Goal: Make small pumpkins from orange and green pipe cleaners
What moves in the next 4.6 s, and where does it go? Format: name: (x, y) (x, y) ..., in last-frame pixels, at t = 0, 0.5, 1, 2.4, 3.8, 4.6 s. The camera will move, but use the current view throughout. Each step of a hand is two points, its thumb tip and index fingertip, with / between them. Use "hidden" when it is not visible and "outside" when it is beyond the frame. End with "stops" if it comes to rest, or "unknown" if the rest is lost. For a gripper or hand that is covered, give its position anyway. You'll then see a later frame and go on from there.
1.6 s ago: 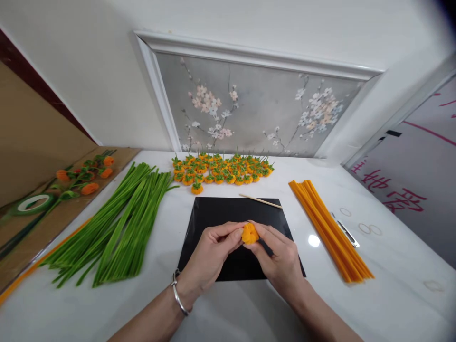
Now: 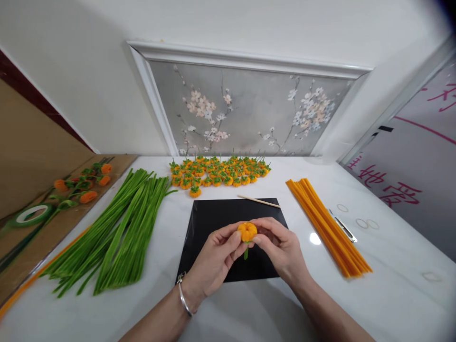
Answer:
small orange pipe-cleaner pumpkin with green stem: (247, 232) (233, 226) (238, 230) (246, 244) (247, 248) (205, 195)
left hand: (243, 232)/(248, 224) (235, 225)/(237, 216) (236, 223)/(245, 225) (249, 239)/(252, 240) (245, 237)/(250, 236) (236, 229)/(239, 235)
right hand: (256, 233)/(252, 224) (243, 240)/(241, 256) (242, 251)/(234, 243) (255, 231)/(246, 232) (253, 230)/(249, 239) (205, 191)/(203, 196)

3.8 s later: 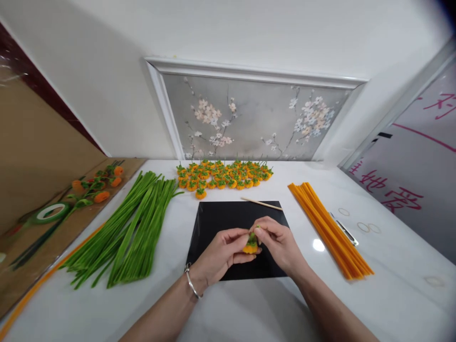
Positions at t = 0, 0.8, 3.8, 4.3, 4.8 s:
small orange pipe-cleaner pumpkin with green stem: (251, 246) (204, 197) (211, 192) stops
left hand: (249, 235)/(254, 234) (240, 229)/(243, 235) unknown
right hand: (257, 229)/(253, 237) (211, 193)/(209, 198) (314, 207)/(314, 207) (324, 209)/(320, 207) (329, 205)/(323, 206)

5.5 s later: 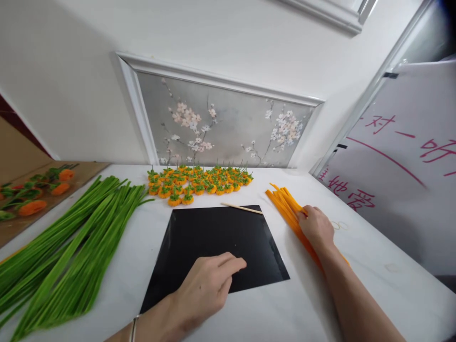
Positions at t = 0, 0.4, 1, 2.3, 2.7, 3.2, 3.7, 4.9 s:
pair of orange pipe cleaners: (308, 219) (309, 216) (271, 227) (231, 268) (228, 267) (229, 266) (232, 273) (220, 236)
left hand: (226, 270)/(248, 268) (222, 263)/(240, 266) (226, 235)/(231, 224) (221, 232)/(222, 236) (216, 228)/(214, 238) (219, 234)/(215, 248) (217, 228)/(215, 242) (219, 230)/(218, 240)
right hand: (300, 212)/(299, 214) (302, 210)/(302, 212) (266, 226)/(269, 243) (220, 248)/(215, 231) (220, 255)/(215, 234) (224, 259)/(216, 247) (225, 251)/(218, 255) (233, 242)/(227, 233)

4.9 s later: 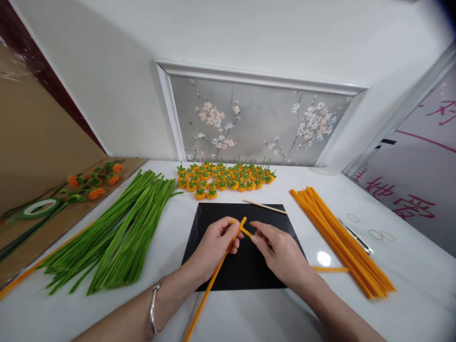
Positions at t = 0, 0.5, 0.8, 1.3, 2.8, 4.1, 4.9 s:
pair of orange pipe cleaners: (243, 228) (247, 228) (246, 229) (249, 230) (244, 247) (247, 245) (250, 242)
left hand: (243, 222)/(242, 232) (249, 225)/(246, 240) (248, 224)/(244, 244) (250, 227)/(250, 244) (248, 248)/(250, 256) (247, 245)/(241, 259) (255, 244)/(252, 254)
right hand: (256, 235)/(249, 226) (253, 235)/(244, 228) (251, 236)/(243, 228) (252, 234)/(244, 230) (262, 243)/(239, 239) (261, 241)/(245, 236) (263, 240)/(254, 243)

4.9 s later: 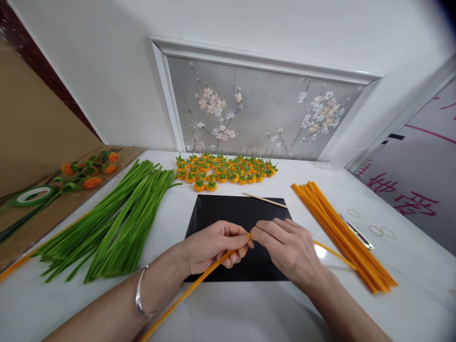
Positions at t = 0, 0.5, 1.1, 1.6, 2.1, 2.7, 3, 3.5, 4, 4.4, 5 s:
pair of orange pipe cleaners: (249, 237) (252, 235) (252, 232) (252, 233) (250, 236) (252, 237) (250, 234) (253, 231) (286, 215) (290, 212) (312, 242)
left hand: (255, 238)/(251, 248) (247, 238)/(253, 248) (248, 234)/(250, 245) (251, 225)/(255, 237) (254, 244)/(246, 252) (238, 236)/(238, 246) (239, 233)/(237, 240) (247, 237)/(250, 232) (230, 223)/(234, 225) (237, 234)/(240, 240) (255, 197)/(259, 199)
right hand: (262, 234)/(253, 237) (258, 231)/(257, 242) (261, 230)/(255, 239) (265, 228)/(254, 236) (266, 231)/(252, 237) (262, 236)/(261, 248) (256, 235)/(251, 231) (269, 232)/(263, 236) (303, 216)/(294, 219) (238, 241)/(228, 223) (255, 235)/(247, 239)

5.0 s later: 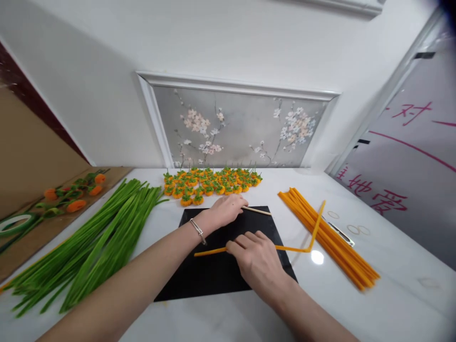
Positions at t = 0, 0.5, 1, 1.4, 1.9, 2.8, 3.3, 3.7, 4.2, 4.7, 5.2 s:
pair of orange pipe cleaners: (292, 249) (303, 245) (298, 251) (296, 261) (287, 255) (289, 248) (288, 251) (293, 254) (284, 256) (293, 256) (285, 255)
thin wooden stick: (251, 209) (245, 199) (226, 274) (233, 276) (237, 262) (227, 255) (232, 267) (247, 280) (229, 247) (237, 265) (243, 259)
left hand: (241, 209)/(246, 211) (238, 203)/(243, 209) (221, 240)/(222, 279) (228, 266)/(220, 289) (228, 273)/(225, 262) (226, 256)/(235, 253) (226, 269)/(233, 259) (230, 276)/(241, 264) (218, 249)/(227, 246) (226, 260)/(232, 259) (230, 260)/(237, 260)
right hand: (240, 246)/(232, 251) (243, 238)/(232, 242) (245, 243)/(236, 253) (240, 255)/(231, 262) (238, 253)/(230, 267) (240, 253)/(230, 256) (235, 256)/(235, 265) (240, 260)/(245, 277) (233, 271)/(235, 278) (239, 251)/(235, 251) (236, 271)/(237, 274)

